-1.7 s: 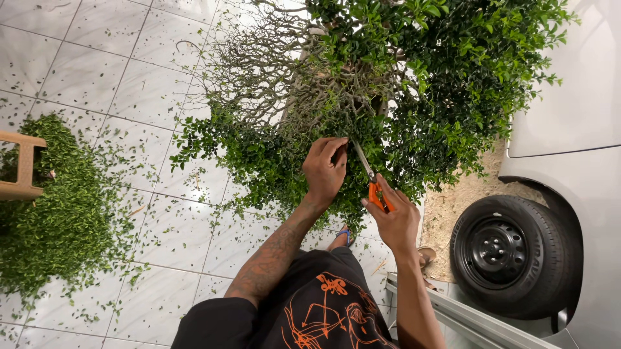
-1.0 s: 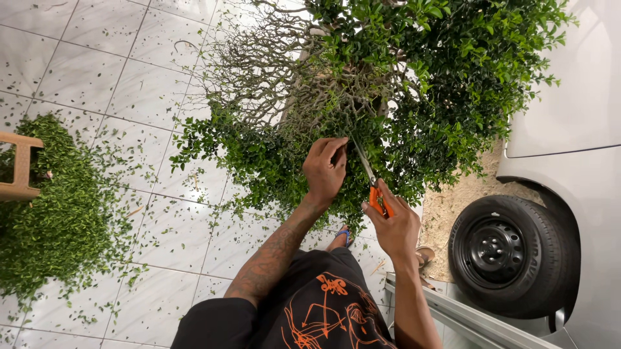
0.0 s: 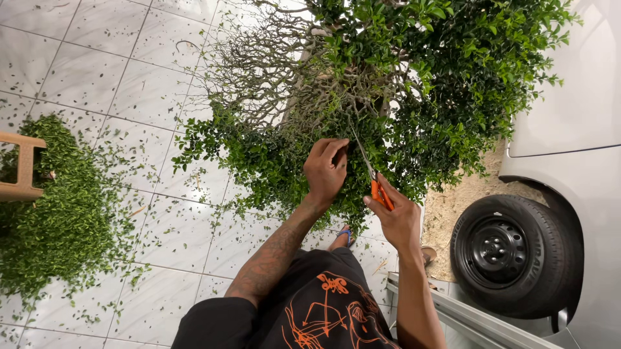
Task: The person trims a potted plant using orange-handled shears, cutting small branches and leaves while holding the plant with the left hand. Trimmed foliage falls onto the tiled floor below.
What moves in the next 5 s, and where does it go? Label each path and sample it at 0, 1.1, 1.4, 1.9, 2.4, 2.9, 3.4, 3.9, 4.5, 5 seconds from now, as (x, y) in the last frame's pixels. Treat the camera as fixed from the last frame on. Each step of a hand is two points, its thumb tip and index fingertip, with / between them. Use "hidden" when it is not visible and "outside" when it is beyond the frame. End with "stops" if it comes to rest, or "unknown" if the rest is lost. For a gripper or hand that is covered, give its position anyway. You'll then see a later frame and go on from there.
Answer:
orange-handled shears: (374, 176) (387, 169) (397, 142) (358, 115) (360, 132) (397, 185) (380, 189) (380, 182) (406, 197) (403, 184)
left hand: (342, 144)/(347, 139) (335, 146)/(339, 144) (335, 145)/(339, 144) (334, 145)/(337, 144) (340, 146)/(342, 143) (351, 142)/(349, 140) (356, 138)/(359, 131) (354, 137)/(355, 136) (357, 141)/(359, 131) (373, 146)/(374, 146)
right hand: (364, 199)/(377, 176) (383, 193)/(394, 166) (378, 157)/(388, 140) (350, 129)/(358, 111) (359, 131)/(362, 123) (390, 197)/(380, 189) (374, 197)/(367, 199) (374, 191)/(370, 193) (394, 215)/(401, 207) (391, 201)/(401, 188)

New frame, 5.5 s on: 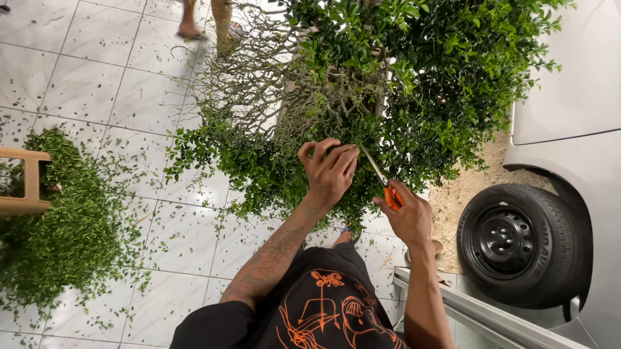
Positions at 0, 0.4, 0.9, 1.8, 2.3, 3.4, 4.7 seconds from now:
right hand: (372, 201)/(386, 184) (377, 201)/(390, 186) (374, 196)/(386, 181) (367, 193)/(378, 179) (376, 207)/(388, 192) (373, 206)/(388, 190) (369, 211)/(381, 198)

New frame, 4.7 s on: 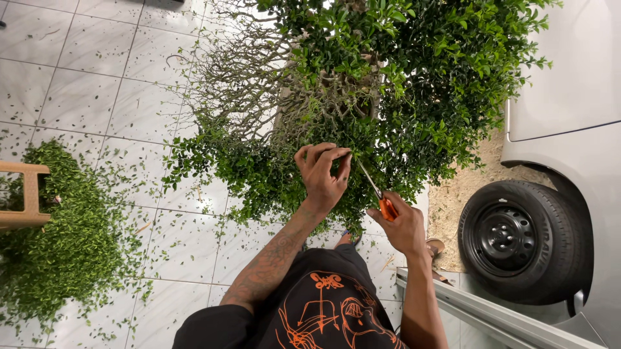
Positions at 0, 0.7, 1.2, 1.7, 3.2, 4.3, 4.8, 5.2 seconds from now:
orange-handled shears: (380, 195) (378, 197) (378, 198) (375, 193) (378, 272) (368, 184) (372, 186) (373, 181)
left hand: (348, 153)/(346, 150) (346, 154)/(346, 149) (350, 146)/(350, 140) (346, 144)/(345, 146) (339, 157)/(336, 149) stops
right hand: (368, 213)/(379, 200) (368, 217)/(373, 202) (372, 211)/(370, 206) (369, 204)/(365, 201) (379, 294)/(368, 272) (371, 206)/(376, 181) (376, 209)/(382, 181) (377, 202)/(381, 173)

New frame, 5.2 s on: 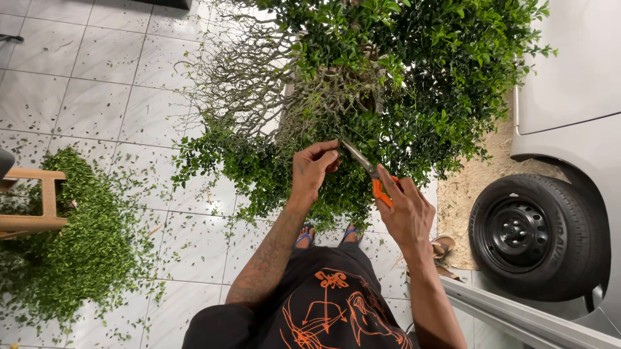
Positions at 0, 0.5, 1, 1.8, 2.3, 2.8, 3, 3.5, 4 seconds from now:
orange-handled shears: (375, 174) (377, 177) (378, 176) (381, 173) (381, 176) (378, 173) (386, 176) (379, 180) (387, 182)
left hand: (336, 152)/(337, 143) (332, 153)/(334, 141) (327, 153)/(332, 141) (328, 153)/(333, 142) (329, 151)/(334, 140) (327, 154)/(333, 147) (327, 152)/(331, 144) (327, 152)/(332, 145) (326, 160)/(329, 143)
right hand: (379, 196)/(382, 167) (381, 200)/(384, 171) (387, 201)/(385, 171) (391, 199)/(388, 171) (393, 202)/(386, 171) (394, 198)/(385, 170) (397, 201)/(392, 173) (393, 206)/(384, 176) (397, 206)/(393, 177)

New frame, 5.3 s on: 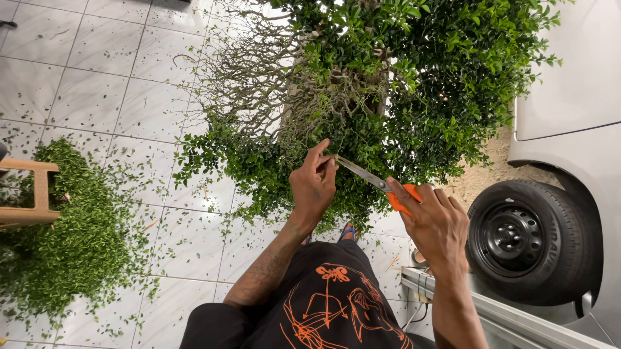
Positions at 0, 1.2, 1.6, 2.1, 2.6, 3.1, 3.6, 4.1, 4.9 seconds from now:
orange-handled shears: (387, 187) (378, 187) (424, 194) (402, 198) (387, 169) (367, 143) (364, 137) (378, 159) (388, 175)
left hand: (328, 161)/(327, 141) (334, 168)/(328, 146) (336, 173)/(338, 159) (367, 161)/(358, 126) (367, 163)/(364, 129) (366, 163)/(363, 138) (365, 164)/(360, 137) (354, 161)/(344, 131) (367, 158)/(350, 125)
right hand: (404, 208)/(392, 184) (396, 205)/(383, 185) (405, 213)/(426, 187) (386, 218)/(403, 195) (377, 189)/(395, 166) (368, 165)/(375, 142) (367, 160)/(372, 133) (370, 181)/(387, 157) (378, 196)/(395, 172)

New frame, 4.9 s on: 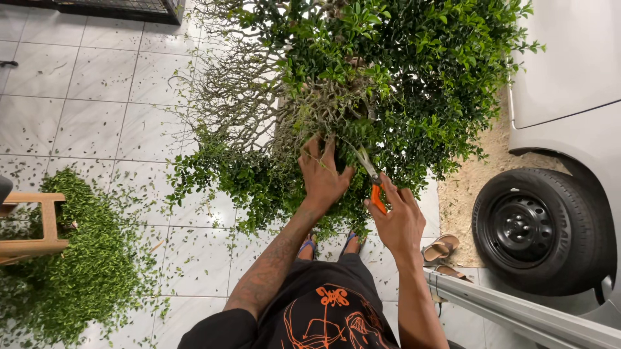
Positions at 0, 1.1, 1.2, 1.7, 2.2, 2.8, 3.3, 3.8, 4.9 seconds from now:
orange-handled shears: (376, 179) (370, 162) (370, 164) (372, 166) (373, 167) (372, 162) (369, 160) (375, 165) (369, 159)
right hand: (368, 202)/(383, 176) (367, 185)/(380, 162) (367, 188)/(381, 163) (367, 189)/(383, 164) (366, 189)/(382, 164) (365, 185)/(380, 161) (365, 183)/(377, 160) (374, 186)/(385, 160) (363, 185)/(375, 159)

